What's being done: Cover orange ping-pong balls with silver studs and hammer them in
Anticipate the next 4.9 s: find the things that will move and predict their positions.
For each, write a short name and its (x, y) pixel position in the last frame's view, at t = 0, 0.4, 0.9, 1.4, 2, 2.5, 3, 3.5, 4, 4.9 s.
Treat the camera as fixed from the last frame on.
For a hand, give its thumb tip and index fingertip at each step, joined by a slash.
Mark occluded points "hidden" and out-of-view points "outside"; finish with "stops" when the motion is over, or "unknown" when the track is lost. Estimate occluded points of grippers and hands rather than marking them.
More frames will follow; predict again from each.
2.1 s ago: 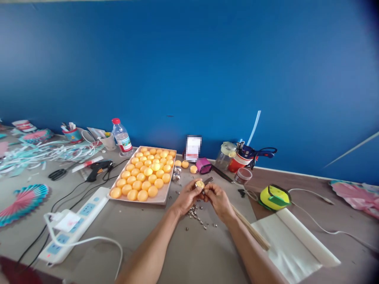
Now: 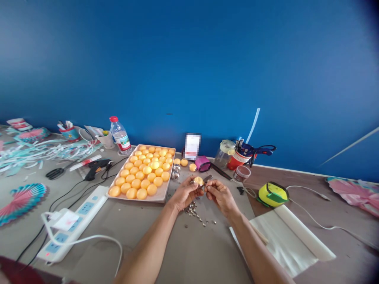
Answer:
left hand: (198, 184)/(199, 180) (199, 185)/(201, 181) (201, 187)/(202, 182) (200, 185)/(201, 182) (194, 180)/(193, 171) (197, 182)/(196, 176) (197, 180)/(199, 175) (197, 181)/(199, 176) (199, 183)/(201, 177) (195, 179)/(196, 177)
right hand: (207, 186)/(209, 186) (205, 188)/(206, 188) (204, 187)/(208, 187) (203, 189)/(207, 189) (201, 199)/(197, 200) (208, 185)/(210, 188) (205, 186)/(205, 186) (203, 187)/(203, 187) (203, 186)/(206, 188) (201, 197)/(197, 195)

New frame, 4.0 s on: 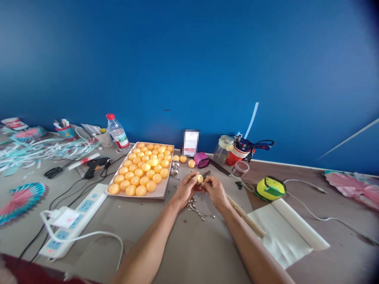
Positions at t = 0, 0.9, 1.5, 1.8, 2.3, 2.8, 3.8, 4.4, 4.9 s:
orange ping-pong ball with silver studs: (199, 179) (192, 174) (193, 174) (196, 175) (199, 177) (200, 180) (189, 177) (185, 172) (184, 174)
hammer with wooden handle: (233, 204) (233, 204) (233, 204) (233, 204) (233, 204) (233, 204) (211, 190) (218, 184) (205, 189)
left hand: (198, 179)/(200, 174) (193, 176)/(194, 174) (193, 176)/(194, 171) (194, 177)/(195, 170) (197, 179)/(199, 173) (199, 182)/(201, 176) (183, 169)/(190, 175) (180, 167)/(188, 173) (179, 167)/(187, 175)
right hand: (201, 182)/(205, 184) (200, 193)/(196, 191) (205, 183)/(205, 184) (208, 180)/(206, 178) (203, 182)/(203, 181) (205, 181)/(208, 182) (206, 182)/(204, 185) (210, 181)/(208, 185) (205, 185)/(203, 187)

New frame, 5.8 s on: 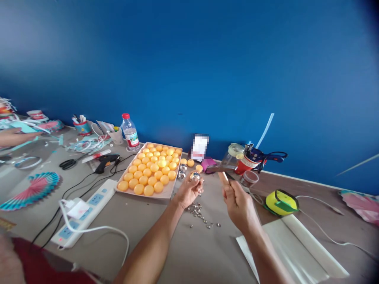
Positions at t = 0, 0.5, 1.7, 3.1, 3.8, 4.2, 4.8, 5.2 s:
orange ping-pong ball with silver studs: (195, 177) (194, 181) (189, 176) (189, 176) (197, 178) (202, 179) stops
hammer with wooden handle: (229, 190) (216, 194) (234, 203) (242, 212) stops
left hand: (198, 181)/(199, 175) (203, 187)/(199, 177) (194, 177)/(190, 171) (195, 177)/(190, 171) (202, 180)/(197, 172) (204, 182)/(203, 174) stops
right hand: (223, 187)/(221, 193) (217, 191)/(216, 196) (222, 189)/(223, 190) (206, 181)/(203, 180) (211, 180)/(211, 182) (212, 181)/(212, 182) (209, 183)/(208, 185) (210, 184)/(208, 185)

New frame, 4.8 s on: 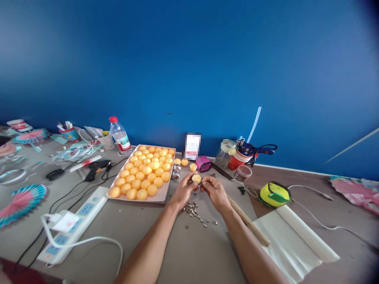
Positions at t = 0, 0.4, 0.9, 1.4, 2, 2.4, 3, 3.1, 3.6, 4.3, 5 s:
orange ping-pong ball with silver studs: (197, 179) (197, 180) (197, 181) (195, 177) (189, 174) (192, 175) (196, 180) (197, 180) (198, 180) (196, 178) (187, 173)
left hand: (198, 183)/(198, 173) (198, 183)/(199, 174) (199, 184)/(199, 174) (195, 180)/(195, 172) (192, 177)/(189, 169) (193, 178)/(190, 169) (197, 182)/(196, 174) (197, 182)/(197, 175) (198, 183)/(198, 175) (195, 181)/(197, 173) (190, 176)/(189, 169)
right hand: (203, 182)/(202, 183) (203, 182)/(202, 184) (202, 183)/(203, 185) (204, 180)/(204, 181) (197, 195)/(193, 194) (203, 185)/(203, 186) (208, 181)/(209, 181) (206, 181)/(207, 182) (205, 183)/(205, 183) (206, 181)/(206, 184) (193, 195)/(188, 196)

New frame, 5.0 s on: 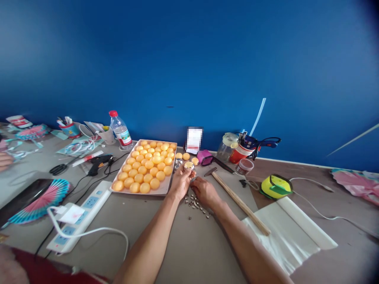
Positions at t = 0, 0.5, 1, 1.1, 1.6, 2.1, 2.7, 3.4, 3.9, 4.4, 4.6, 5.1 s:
orange ping-pong ball with silver studs: (189, 166) (193, 169) (197, 172) (197, 171) (199, 172) (189, 168) (189, 168) (196, 171) (197, 172) (198, 173) (199, 172) (189, 167)
left hand: (192, 169)/(190, 163) (196, 172)/(194, 164) (200, 176)/(198, 166) (200, 176)/(198, 166) (202, 179)/(200, 167) (192, 170)/(189, 163) (192, 169)/(188, 165) (197, 174)/(196, 166) (198, 175)/(196, 168) (200, 177)/(196, 170) (200, 176)/(196, 169) (192, 169)/(190, 168)
right hand: (195, 188)/(190, 189) (207, 173)/(207, 174) (203, 176)/(203, 175) (202, 175)/(203, 175) (202, 176)/(206, 177) (203, 181)/(200, 180) (196, 181)/(193, 183) (206, 175)/(206, 173) (202, 176)/(202, 176) (202, 177)/(204, 176) (202, 176)/(204, 177) (202, 196)/(195, 194)

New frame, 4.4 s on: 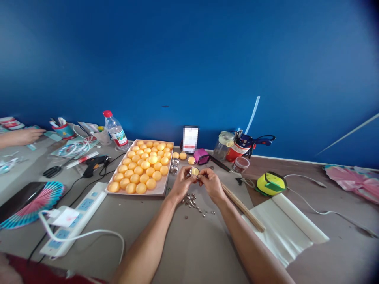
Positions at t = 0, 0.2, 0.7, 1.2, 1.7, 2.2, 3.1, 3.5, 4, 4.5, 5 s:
orange ping-pong ball with silver studs: (194, 172) (194, 172) (185, 167) (188, 169) (194, 172) (195, 173) (191, 170) (189, 170) (190, 170) (192, 172) (194, 172)
left hand: (196, 176)/(192, 169) (195, 175)/(192, 168) (188, 169)/(186, 167) (190, 170)/(189, 169) (196, 175)/(197, 169) (197, 176)/(198, 172) (194, 173)/(195, 169) (194, 173)/(193, 167) (195, 173)/(194, 168) (197, 174)/(192, 168) (199, 176)/(196, 168)
right hand: (198, 176)/(200, 176) (198, 175)/(200, 176) (198, 195)/(191, 193) (198, 190)/(195, 191) (201, 175)/(202, 174) (201, 177)/(200, 176) (200, 180)/(200, 179) (197, 192)/(191, 192) (202, 179)/(202, 178) (203, 175)/(202, 172) (200, 176)/(199, 176)

